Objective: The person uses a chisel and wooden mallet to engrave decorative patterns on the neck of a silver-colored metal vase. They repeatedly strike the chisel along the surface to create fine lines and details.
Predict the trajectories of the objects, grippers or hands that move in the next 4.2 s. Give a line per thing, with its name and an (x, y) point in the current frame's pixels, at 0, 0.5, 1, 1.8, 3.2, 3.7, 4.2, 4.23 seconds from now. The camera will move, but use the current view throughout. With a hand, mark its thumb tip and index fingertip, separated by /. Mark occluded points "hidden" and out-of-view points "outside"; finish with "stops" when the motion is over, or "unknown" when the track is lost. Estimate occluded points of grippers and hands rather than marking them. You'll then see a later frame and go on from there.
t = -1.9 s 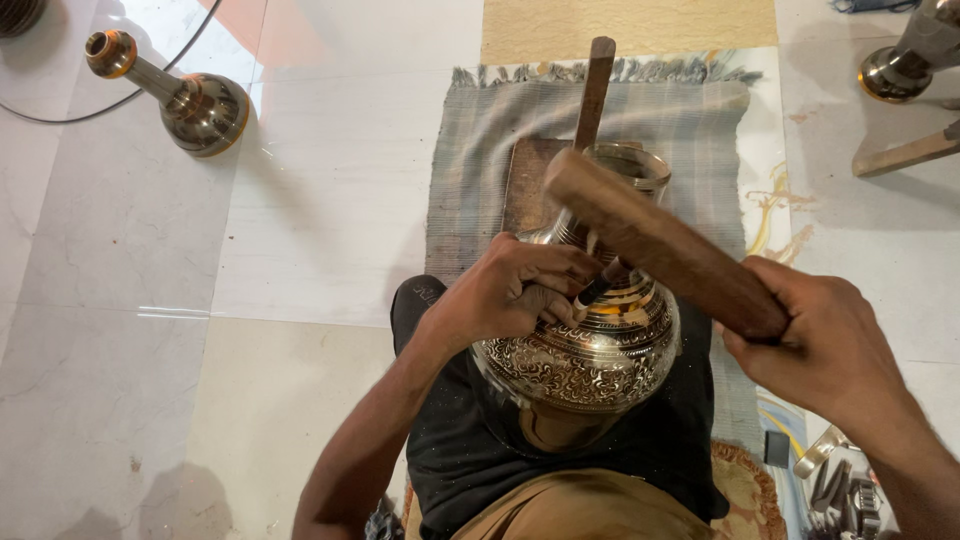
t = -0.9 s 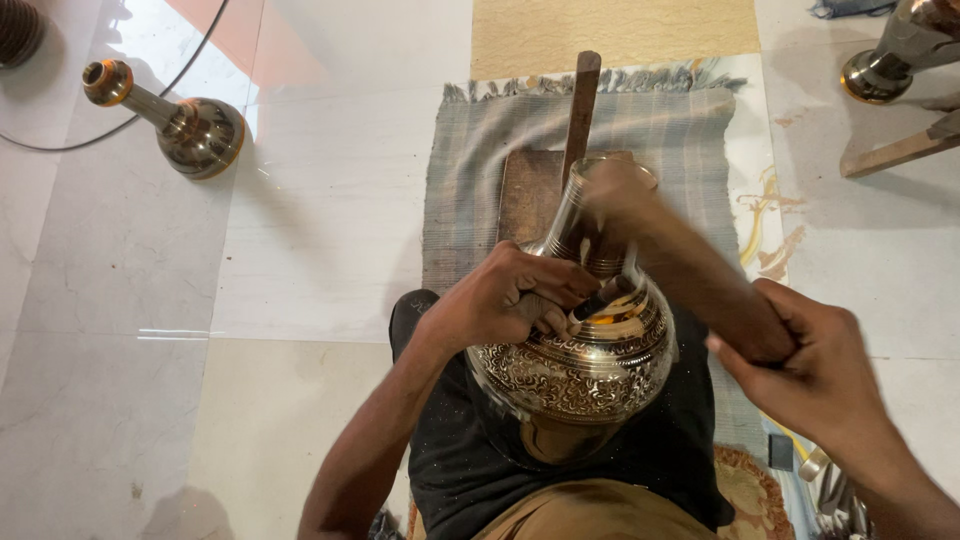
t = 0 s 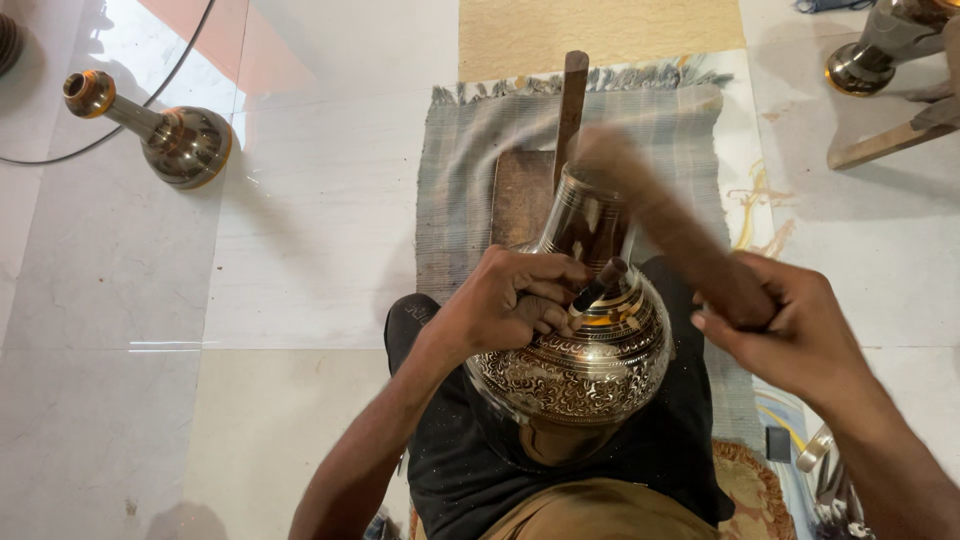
wooden mallet stick: (678, 233) (681, 235) (646, 227) (638, 233) (660, 235) (694, 203) (674, 190) (683, 177)
small black-handled chisel: (593, 291) (570, 274) (568, 283) (577, 285) (590, 277) (574, 272) stops
left hand: (555, 304)/(590, 277) (526, 297)/(569, 261) (525, 300)/(571, 268) (534, 295)/(572, 270) (553, 295)/(590, 265) (528, 286)/(575, 264) stops
right hand: (698, 325)/(705, 305) (687, 331)/(697, 312) (679, 318)/(684, 296) (689, 327)/(701, 305) (723, 321)/(720, 297) (696, 316)/(706, 291) (690, 306)/(698, 283) (696, 309)/(699, 285)

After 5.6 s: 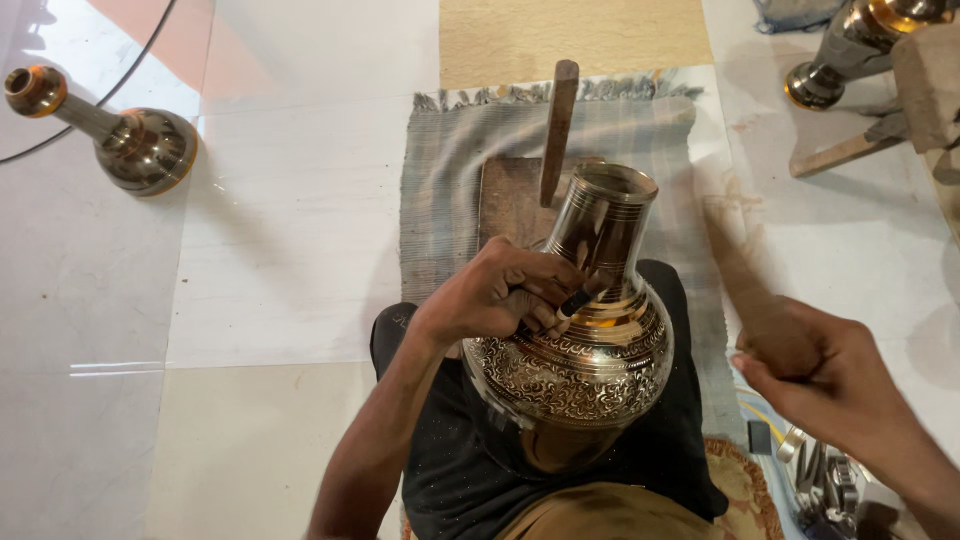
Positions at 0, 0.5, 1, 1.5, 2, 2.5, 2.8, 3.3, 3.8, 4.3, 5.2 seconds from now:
wooden mallet stick: (753, 285) (720, 294) (736, 273) (725, 313) (667, 292) (733, 288) (759, 268) (770, 300) (730, 321) (782, 323) (744, 290)
small black-handled chisel: (578, 300) (575, 291) (575, 300) (557, 278) (549, 280) (552, 281) (554, 278) (551, 289) (554, 287) (558, 296) (542, 278)
engraved silver metal vase: (578, 333) (568, 332) (565, 336) (564, 321) (551, 321) stops
left hand: (530, 299)/(580, 282) (539, 297)/(581, 278) (534, 310)/(573, 280) (534, 304)/(550, 256) (506, 290)/(552, 264) (510, 288)/(551, 262) (513, 286)/(553, 268) (518, 294)/(551, 266) (520, 284)/(552, 267) (528, 288)/(560, 273) (510, 283)/(547, 260)
right hand: (738, 362)/(751, 352) (747, 369)/(761, 349) (739, 358)/(749, 344) (687, 394)/(699, 363) (707, 380)/(713, 298) (772, 377)/(761, 291) (772, 373)/(768, 292) (778, 395)/(768, 322) (794, 412)/(779, 318) (789, 397)/(793, 322) (749, 387)/(763, 297)

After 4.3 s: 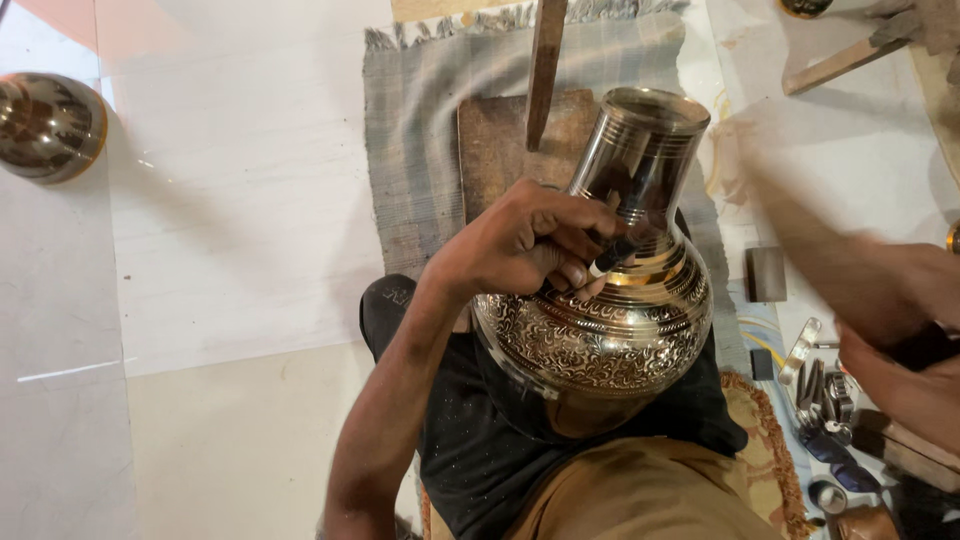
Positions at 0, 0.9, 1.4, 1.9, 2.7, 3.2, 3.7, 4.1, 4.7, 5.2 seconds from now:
wooden mallet stick: (833, 258) (798, 228) (792, 204) (789, 237) (807, 253) (801, 270) (832, 228) (902, 202) (840, 213) (841, 192)
small black-handled chisel: (610, 256) (596, 239) (602, 241) (604, 244) (609, 253) (608, 259) (615, 248) (615, 246) (591, 242) (594, 247)
left hand: (570, 250)/(614, 232) (553, 247)/(605, 219) (558, 258)/(606, 223) (561, 257)/(611, 216) (541, 257)/(610, 231) (552, 264)/(615, 236) (567, 261)/(620, 225) (561, 263)/(622, 219) (541, 259)/(592, 218) (544, 261)/(601, 224)
right hand: (840, 332)/(847, 257) (806, 328)/(818, 233) (834, 291)/(840, 199) (861, 323)/(823, 234) (862, 332)/(865, 255) (861, 344)/(852, 253) (830, 331)/(846, 277) (833, 303)/(847, 262) (805, 313)/(827, 243) (810, 292)/(812, 238)

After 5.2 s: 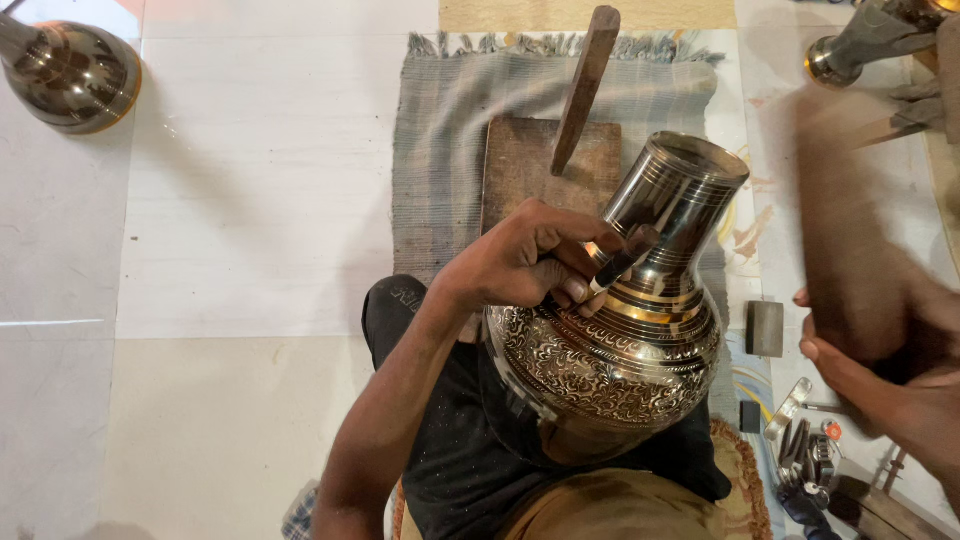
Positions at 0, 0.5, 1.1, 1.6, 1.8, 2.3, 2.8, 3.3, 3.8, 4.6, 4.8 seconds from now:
wooden mallet stick: (852, 247) (778, 295) (835, 311) (813, 311) (915, 299) (789, 288) (889, 246) (778, 286) (850, 290) (868, 309) (878, 291)
small black-handled chisel: (615, 266) (616, 270) (618, 282) (624, 276) (627, 273) (626, 266) (610, 260) (609, 266) (611, 274) (617, 288) (625, 275)
left hand: (562, 273)/(626, 245) (554, 274)/(623, 251) (569, 283)/(628, 261) (568, 278)/(628, 256) (572, 276)/(633, 252) (562, 276)/(634, 243) (557, 273)/(620, 244) (558, 274)/(621, 243) (567, 275)/(625, 255) (568, 282)/(626, 266) (579, 275)/(630, 251)
right hand: (810, 338)/(819, 287) (831, 373)/(813, 287) (820, 378)/(827, 306) (847, 389)/(853, 311) (837, 369)/(857, 330) (828, 375)/(813, 278) (821, 339)/(842, 283) (824, 378)/(801, 283) (838, 367)/(861, 298) (823, 378)/(835, 321) (839, 377)/(856, 337)

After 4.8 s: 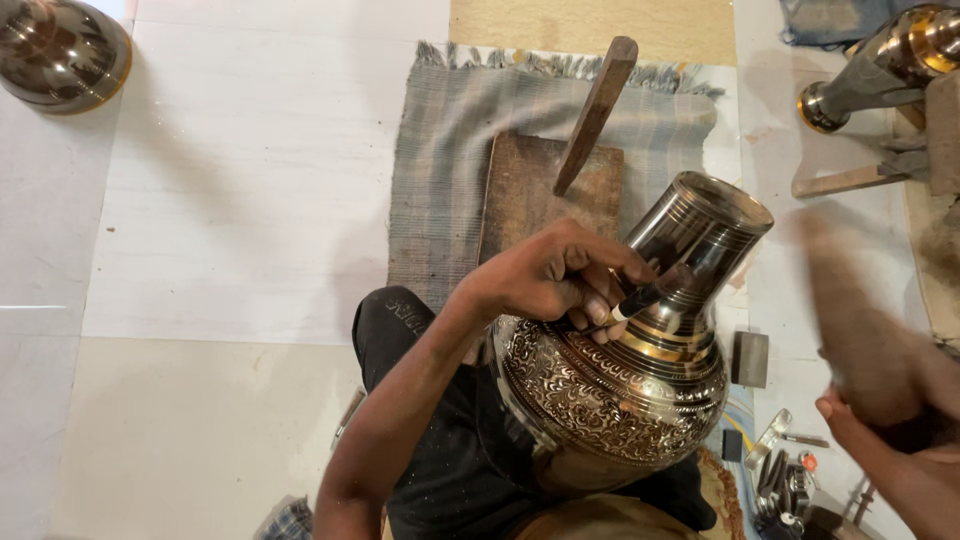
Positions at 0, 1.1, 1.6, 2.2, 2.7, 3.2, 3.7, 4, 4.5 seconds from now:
wooden mallet stick: (861, 330) (830, 407) (894, 272) (769, 325) (817, 286) (780, 323) (786, 324) (895, 265) (875, 273)
small black-handled chisel: (638, 300) (621, 269) (621, 281) (623, 280) (624, 284) (620, 294) (624, 296) (633, 290) (628, 288)
left hand: (590, 295)/(647, 277) (589, 295)/(626, 258) (583, 289)/(628, 265) (574, 287)/(627, 268) (556, 292)/(628, 271) (573, 298)/(636, 282) (588, 294)/(631, 277) (595, 291)/(640, 272) (582, 301)/(636, 273)
right hand: (823, 408)/(839, 372) (814, 435)/(776, 417) (850, 377)/(813, 325) (778, 368)/(779, 362) (785, 384)/(777, 360) (785, 398)/(785, 373) (780, 403)/(779, 373) (864, 370)/(820, 337) (842, 378)/(809, 342)

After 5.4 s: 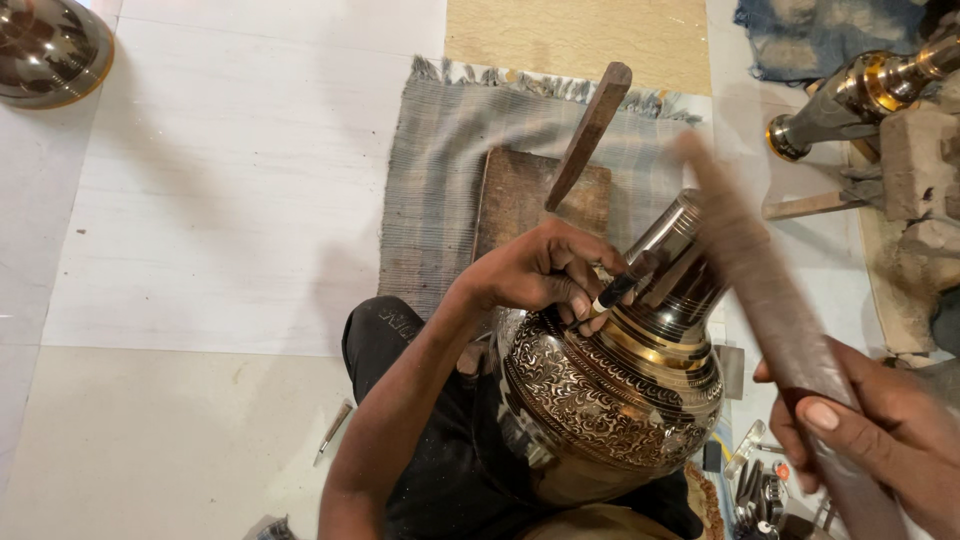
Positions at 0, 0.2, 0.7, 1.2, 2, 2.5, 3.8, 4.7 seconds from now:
wooden mallet stick: (787, 337) (817, 321) (774, 347) (847, 341) (908, 324) (864, 349) (701, 353) (717, 347)
small black-handled chisel: (617, 289) (617, 291) (617, 296) (622, 299) (629, 298) (633, 300) (692, 304) (667, 316)
engraved silver metal vase: (627, 360) (626, 359) (625, 360) (627, 358) (624, 358) (627, 359) (650, 323) (632, 338)
left hand: (588, 309)/(625, 273) (588, 314)/(623, 277) (582, 311)/(627, 283) (580, 301)/(629, 281) (599, 308)/(645, 282) (592, 313)/(642, 290) (643, 317)/(694, 285) (623, 333)/(675, 300)
right hand: (788, 396)/(777, 382) (826, 391)/(801, 370) (802, 444)/(805, 416) (836, 465)/(825, 415) (881, 450)/(854, 408) (860, 460)/(834, 416) (688, 423)/(705, 372) (729, 418)/(747, 353)

